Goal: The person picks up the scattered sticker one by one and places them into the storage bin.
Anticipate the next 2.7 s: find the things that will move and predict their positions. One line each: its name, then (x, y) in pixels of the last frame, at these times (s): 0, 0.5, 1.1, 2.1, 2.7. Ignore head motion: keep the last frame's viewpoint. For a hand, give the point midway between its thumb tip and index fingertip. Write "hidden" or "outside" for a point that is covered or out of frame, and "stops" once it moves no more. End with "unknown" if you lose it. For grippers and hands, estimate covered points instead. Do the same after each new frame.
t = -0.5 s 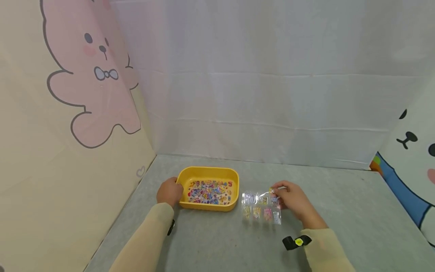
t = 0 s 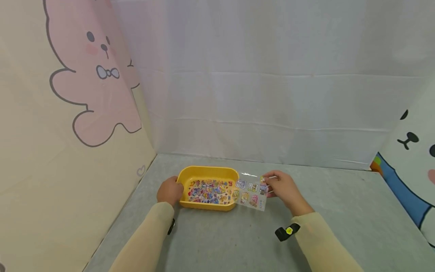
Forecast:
clear sticker sheet: (250, 192) (235, 188) (220, 188) (210, 193) (211, 193)
right hand: (263, 178) (248, 174) (230, 173) (226, 179) (229, 182)

